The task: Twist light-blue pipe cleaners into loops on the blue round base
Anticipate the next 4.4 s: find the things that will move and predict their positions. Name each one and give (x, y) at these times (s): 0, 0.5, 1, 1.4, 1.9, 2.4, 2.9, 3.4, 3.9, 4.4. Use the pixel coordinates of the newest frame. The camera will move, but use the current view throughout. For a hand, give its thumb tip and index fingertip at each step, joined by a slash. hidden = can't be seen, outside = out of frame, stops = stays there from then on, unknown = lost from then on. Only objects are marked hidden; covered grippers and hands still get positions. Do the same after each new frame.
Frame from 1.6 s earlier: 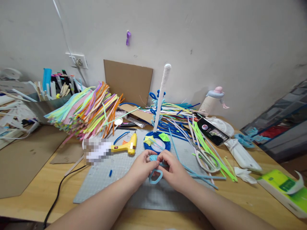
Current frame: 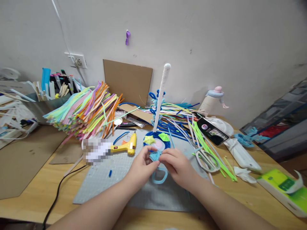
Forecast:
left hand: (163, 161)/(158, 153) (163, 160)/(158, 160) (163, 164)/(157, 164) (162, 163)/(156, 163) (161, 161)/(156, 162) (161, 161)/(156, 162) (162, 158)/(156, 160) (161, 159)/(156, 156) (159, 160)/(160, 156) (160, 164)/(161, 163)
right hand: (164, 161)/(159, 163) (164, 163)/(161, 166) (160, 168)/(161, 166) (160, 167)/(161, 167) (161, 166)/(160, 167) (161, 166)/(159, 167) (163, 165)/(160, 166) stops

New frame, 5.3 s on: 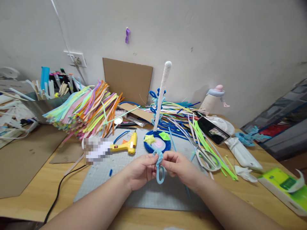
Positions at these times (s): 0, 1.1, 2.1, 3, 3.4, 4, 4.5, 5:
light-blue looped pipe cleaner piece: (160, 162) (163, 160) (165, 166) (160, 163) (162, 165) (160, 171) (163, 173) (163, 173)
straight light-blue pipe cleaner length: hidden hidden hidden hidden hidden hidden outside (193, 194)
left hand: (160, 156)/(162, 160) (161, 165)/(159, 146) (161, 171)/(168, 163) (159, 166)/(161, 167) (160, 166)/(161, 166) (157, 177)/(158, 178) (160, 174)/(163, 174) (159, 179)/(160, 180)
right hand: (162, 161)/(163, 164) (165, 162)/(167, 163) (165, 161)/(172, 163) (160, 165)/(167, 168) (160, 163)/(166, 166) (167, 183)/(167, 189) (164, 175)/(165, 176) (170, 185)/(170, 191)

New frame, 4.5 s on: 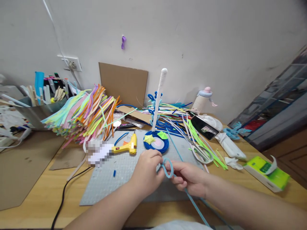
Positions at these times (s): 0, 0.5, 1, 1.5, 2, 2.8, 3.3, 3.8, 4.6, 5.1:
light-blue looped pipe cleaner piece: (166, 167) (165, 168) (167, 169) (164, 164) (165, 165) (166, 163) (155, 150) (151, 146) (160, 152) (160, 155)
straight light-blue pipe cleaner length: (211, 210) (194, 177) (189, 177) stops
left hand: (163, 169)/(165, 168) (162, 174)/(163, 174) (164, 168)/(166, 167) (163, 170)/(164, 171) (165, 168)/(166, 168) (168, 167)/(170, 166) (160, 152)/(159, 152) (153, 145)/(150, 145) (162, 152)/(159, 154) (164, 156)/(162, 157)
right hand: (166, 169)/(168, 170) (172, 178)/(172, 183) (167, 166)/(172, 168) (171, 169)/(170, 175) (168, 167)/(172, 169) (173, 167)/(174, 170) (160, 153)/(162, 159) (160, 154)/(162, 149) (164, 154)/(160, 154) (162, 153)/(162, 155)

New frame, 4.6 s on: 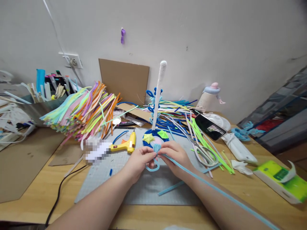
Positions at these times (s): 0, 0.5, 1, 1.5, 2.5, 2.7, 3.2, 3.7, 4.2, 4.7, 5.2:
left hand: (159, 153)/(156, 155) (162, 158)/(160, 158) (161, 155)/(157, 152) (160, 159)/(160, 158) (159, 155)/(160, 151) (159, 153)/(158, 156) (160, 155)/(155, 162) (161, 156)/(157, 160) (158, 153)/(158, 155) stops
right hand: (161, 155)/(158, 155) (159, 154)/(159, 156) (161, 151)/(161, 152) (161, 154)/(159, 156) (164, 150)/(165, 149) (164, 154)/(164, 154) (164, 157)/(161, 156) (163, 153)/(164, 154) (164, 153)/(165, 153) (164, 149)/(164, 150) (163, 152)/(163, 151)

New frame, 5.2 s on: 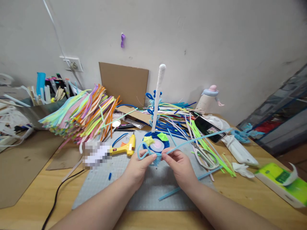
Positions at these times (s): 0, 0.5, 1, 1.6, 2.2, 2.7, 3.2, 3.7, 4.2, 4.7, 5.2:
light-blue looped pipe cleaner piece: (156, 155) (155, 157) (157, 157) (158, 159) (158, 155) (158, 159) (159, 161) (159, 156) (161, 157) (159, 158) (156, 155)
left hand: (157, 156)/(158, 156) (160, 159)/(163, 161) (159, 157)/(158, 160) (157, 163)/(162, 159) (158, 153)/(158, 154) (161, 162)/(159, 162) (163, 166)/(158, 163) (160, 157)/(162, 157) (163, 155)/(165, 162) (160, 154)/(158, 158) (157, 151)/(156, 155)
right hand: (163, 155)/(163, 153) (166, 156)/(164, 157) (165, 156)/(164, 156) (165, 154)/(162, 157) (162, 154)/(163, 156) (175, 141)/(173, 141) (186, 132)/(183, 132) (164, 156)/(162, 153) (162, 155)/(161, 155) (160, 159)/(159, 158) (159, 164)/(157, 162)

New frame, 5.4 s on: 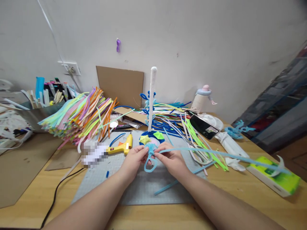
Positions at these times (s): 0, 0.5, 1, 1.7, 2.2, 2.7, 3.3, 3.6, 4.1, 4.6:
left hand: (151, 148)/(152, 152) (150, 147)/(150, 151) (151, 147)/(150, 151) (156, 153)/(155, 156) (154, 151)/(155, 154) (157, 153)/(154, 156) (156, 154)/(154, 157) (156, 154)/(154, 157) (153, 150)/(153, 154) (153, 150)/(149, 158)
right hand: (155, 154)/(155, 154) (155, 156)/(153, 156) (156, 154)/(155, 154) (158, 148)/(158, 150) (159, 150)/(159, 151) stops

